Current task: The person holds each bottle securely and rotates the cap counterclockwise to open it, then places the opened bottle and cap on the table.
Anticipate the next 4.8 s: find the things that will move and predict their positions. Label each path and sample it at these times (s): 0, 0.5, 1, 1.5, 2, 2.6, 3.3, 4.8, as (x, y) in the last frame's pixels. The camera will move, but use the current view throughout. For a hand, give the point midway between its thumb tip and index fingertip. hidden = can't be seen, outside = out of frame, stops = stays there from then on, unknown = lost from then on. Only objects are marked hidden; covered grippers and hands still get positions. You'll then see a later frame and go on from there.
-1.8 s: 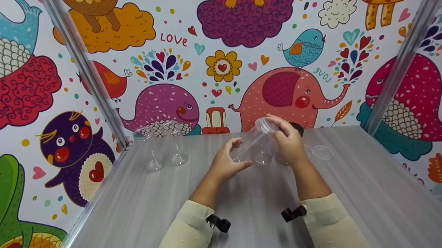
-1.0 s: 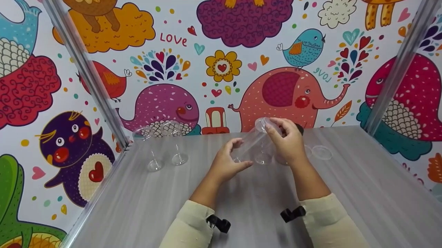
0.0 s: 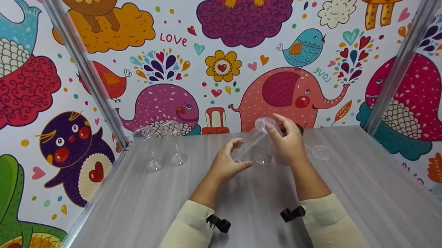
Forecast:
clear plastic bottle: (250, 143) (249, 143) (235, 134) (215, 131) (202, 136) (199, 139) stops
clear screw cap: (267, 125) (267, 126) (273, 123) (286, 126) (314, 127) (332, 137) (343, 153) (340, 153)
left hand: (248, 154) (247, 154) (233, 146) (214, 145) (204, 148) (200, 151) (198, 152) (194, 145)
right hand: (269, 123) (266, 127) (274, 124) (287, 123) (317, 125) (339, 139) (351, 153) (351, 150)

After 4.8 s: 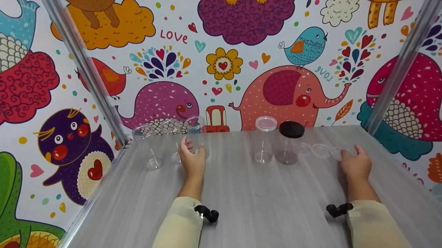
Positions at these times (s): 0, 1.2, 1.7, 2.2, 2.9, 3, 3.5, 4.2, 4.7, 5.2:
clear plastic bottle: (264, 143) (264, 143) (264, 143) (263, 143) (252, 141) (250, 143) (248, 147) (249, 147) stops
left hand: (194, 143) (247, 155) (259, 152) (261, 152) (246, 153) (243, 154) (240, 156) (243, 158) stops
right hand: (352, 149) (325, 131) (318, 125) (316, 125) (295, 125) (290, 126) (273, 130) (266, 131) (269, 134) (267, 130)

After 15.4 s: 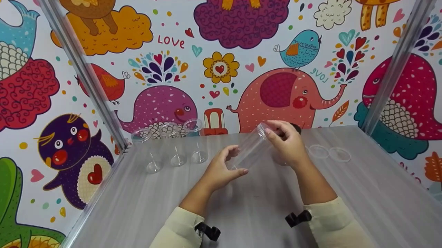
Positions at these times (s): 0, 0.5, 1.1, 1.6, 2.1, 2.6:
clear plastic bottle: (249, 149) (249, 150) (250, 149) (249, 149) (244, 149) (231, 145)
left hand: (243, 161) (243, 161) (243, 161) (243, 161) (240, 160) (229, 157)

